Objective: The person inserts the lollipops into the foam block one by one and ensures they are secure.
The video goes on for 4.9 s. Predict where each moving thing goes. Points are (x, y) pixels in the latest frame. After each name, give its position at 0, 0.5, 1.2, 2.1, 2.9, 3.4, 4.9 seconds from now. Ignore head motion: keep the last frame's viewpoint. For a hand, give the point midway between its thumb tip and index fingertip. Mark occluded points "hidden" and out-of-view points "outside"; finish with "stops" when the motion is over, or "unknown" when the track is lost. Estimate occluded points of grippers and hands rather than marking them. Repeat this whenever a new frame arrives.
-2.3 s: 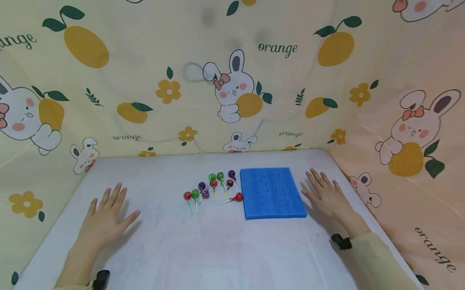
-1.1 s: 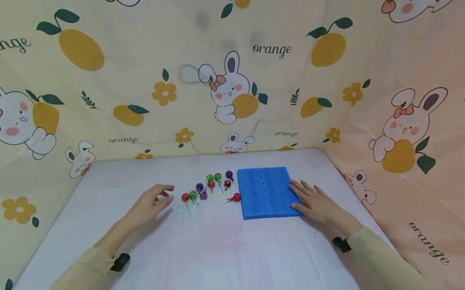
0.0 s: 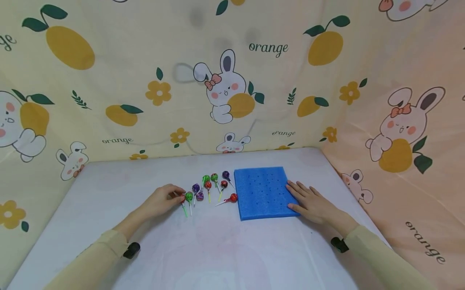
red lollipop with green stick: (182, 199) (182, 199) (177, 194) (189, 180) (217, 167) (235, 164) (249, 166)
left hand: (189, 196) (189, 196) (184, 191) (195, 177) (221, 165) (240, 162) (254, 164)

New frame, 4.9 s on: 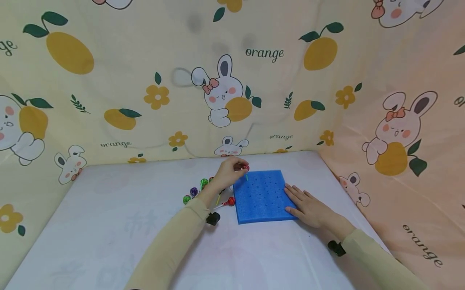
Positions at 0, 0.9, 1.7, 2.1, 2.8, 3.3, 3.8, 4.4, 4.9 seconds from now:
left hand: (252, 167) (253, 171) (254, 169) (251, 166) (234, 182) (236, 196) stops

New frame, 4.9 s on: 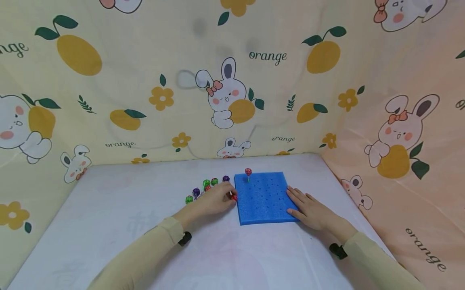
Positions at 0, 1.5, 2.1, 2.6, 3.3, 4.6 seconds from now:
red lollipop with white stick: (234, 197) (252, 173) (259, 167) (259, 168) (259, 170) (259, 173)
left hand: (240, 199) (258, 172) (265, 165) (266, 167) (266, 169) (266, 173)

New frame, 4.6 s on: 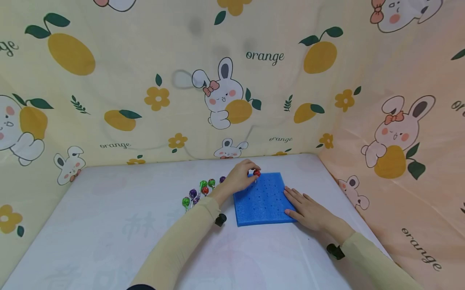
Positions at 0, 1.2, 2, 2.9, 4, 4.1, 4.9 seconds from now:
left hand: (264, 173) (245, 163) (229, 180) (229, 188) stops

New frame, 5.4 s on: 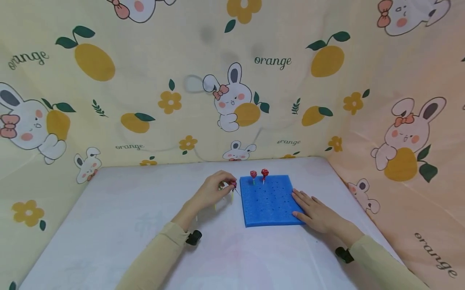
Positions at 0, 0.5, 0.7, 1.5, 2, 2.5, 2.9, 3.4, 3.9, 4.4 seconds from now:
red lollipop with yellow-green stick: (232, 186) (243, 177) (248, 175) (263, 170) (269, 169) (272, 169) (271, 169) (273, 172) stops
left hand: (240, 184) (249, 176) (252, 174) (269, 168) (275, 167) (278, 168) (278, 168) (279, 170) stops

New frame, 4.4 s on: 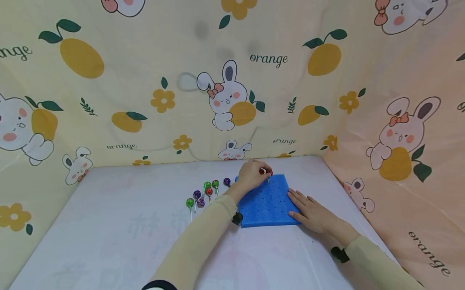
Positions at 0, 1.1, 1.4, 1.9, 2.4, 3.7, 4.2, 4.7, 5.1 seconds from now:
left hand: (276, 172) (272, 170) (269, 166) (255, 164) (232, 168) (196, 196) stops

